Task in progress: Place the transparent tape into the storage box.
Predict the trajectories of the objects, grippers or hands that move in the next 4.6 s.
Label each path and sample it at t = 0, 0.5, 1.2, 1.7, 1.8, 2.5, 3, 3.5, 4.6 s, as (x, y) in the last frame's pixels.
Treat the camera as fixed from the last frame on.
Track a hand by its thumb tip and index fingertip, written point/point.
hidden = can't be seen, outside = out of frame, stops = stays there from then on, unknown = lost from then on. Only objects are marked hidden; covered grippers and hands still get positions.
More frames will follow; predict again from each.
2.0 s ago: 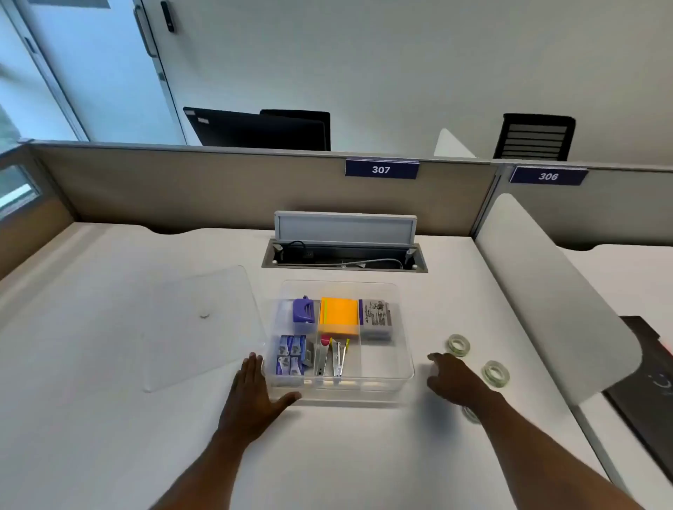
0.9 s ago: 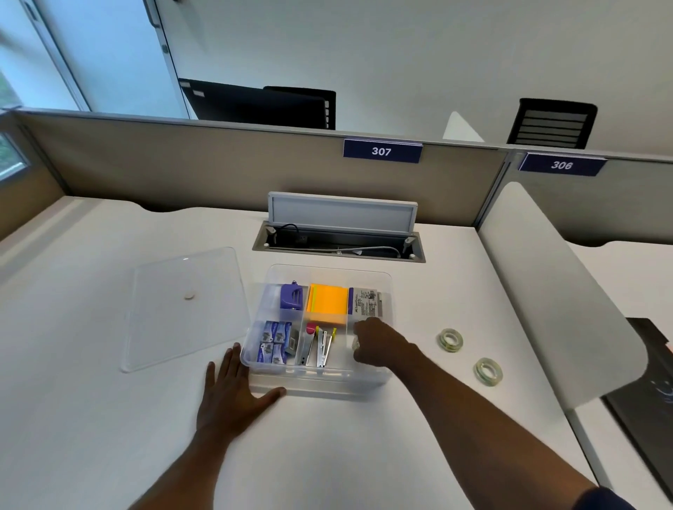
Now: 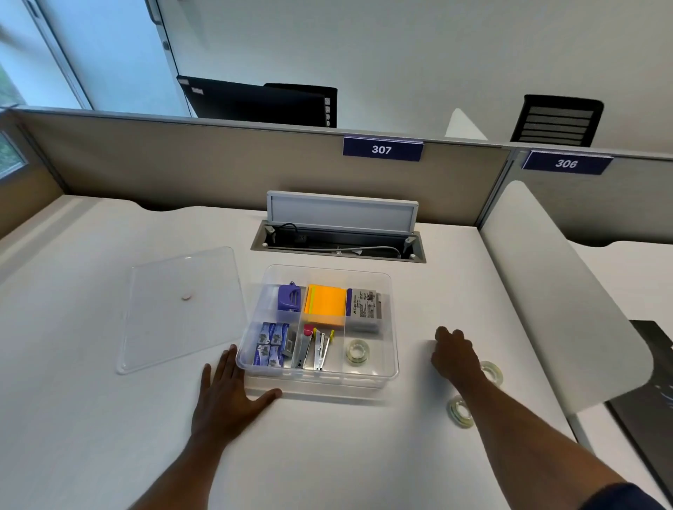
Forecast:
transparent tape roll: (403, 327) (365, 313) (364, 341) stops
transparent tape roll: (491, 373) (491, 373) (491, 373) (424, 332) (408, 326) (364, 363) (364, 363) (364, 363) hidden
transparent tape roll: (461, 412) (461, 412) (461, 412) (461, 412) (461, 412) (460, 413) (460, 414) hidden (356, 348)
right hand: (444, 347)/(443, 339) (362, 331)/(361, 315) (458, 352)/(468, 345) (427, 336)/(422, 324) (406, 331)/(403, 316) (391, 324)/(400, 301) (440, 386)/(460, 382) (428, 371)/(423, 362) (361, 344)/(355, 340)

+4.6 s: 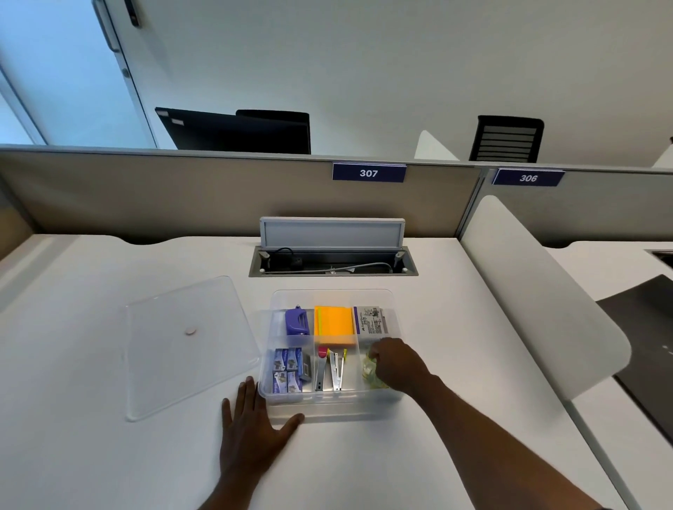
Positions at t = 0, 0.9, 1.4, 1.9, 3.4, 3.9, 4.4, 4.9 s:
right hand: (379, 359)/(371, 356) (373, 359)/(368, 358) (384, 352)/(379, 350) (379, 359)/(382, 358) (375, 358)/(375, 352) (370, 357)/(365, 354) (378, 344)/(378, 337) (381, 380)/(384, 360)

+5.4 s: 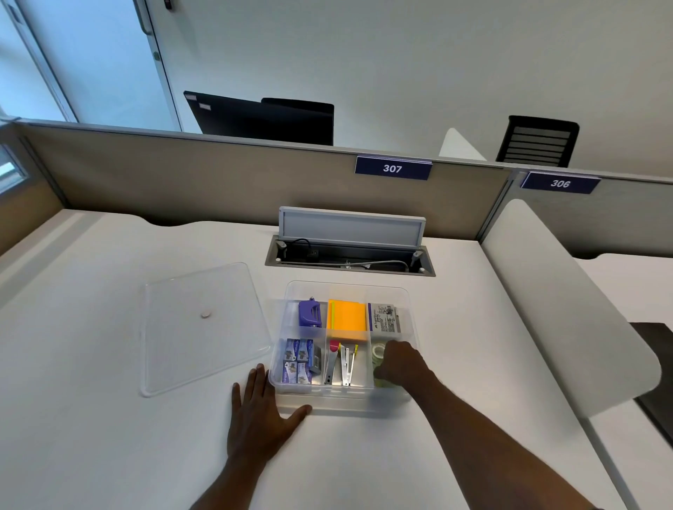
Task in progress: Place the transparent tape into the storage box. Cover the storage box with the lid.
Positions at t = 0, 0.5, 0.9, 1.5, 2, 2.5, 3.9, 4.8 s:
clear plastic box lid: (205, 326) (205, 326) (205, 326) (205, 326) (205, 326) (205, 326) (238, 208) (353, 315)
left hand: (308, 406)/(271, 371) (308, 406)/(271, 370) (307, 406)/(271, 369) (308, 405)/(271, 368) (284, 409)/(269, 375) (185, 377)/(188, 364) (171, 249)/(169, 251) (293, 323)/(291, 326)
right hand: (376, 371)/(387, 355) (385, 366)/(395, 358) (389, 367)/(398, 361) (391, 360)/(395, 360) (383, 337)/(383, 328) (271, 315)/(274, 318) (327, 250)/(295, 264) (415, 324)/(421, 309)

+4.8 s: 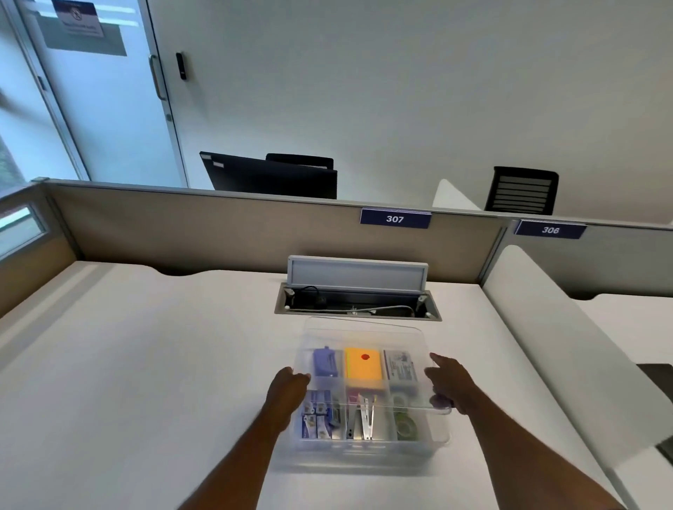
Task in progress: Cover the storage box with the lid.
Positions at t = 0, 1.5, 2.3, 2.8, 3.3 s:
clear plastic box lid: (366, 364) (367, 386) (368, 386) (368, 386) (367, 391)
left hand: (309, 374)/(307, 377) (299, 386)/(294, 375) (300, 384)/(293, 371) (295, 343)/(298, 366) (309, 325)/(305, 333)
right hand: (430, 372)/(433, 356) (428, 388)/(434, 368) (432, 391)/(435, 373) (441, 349)/(434, 348) (423, 336)/(419, 336)

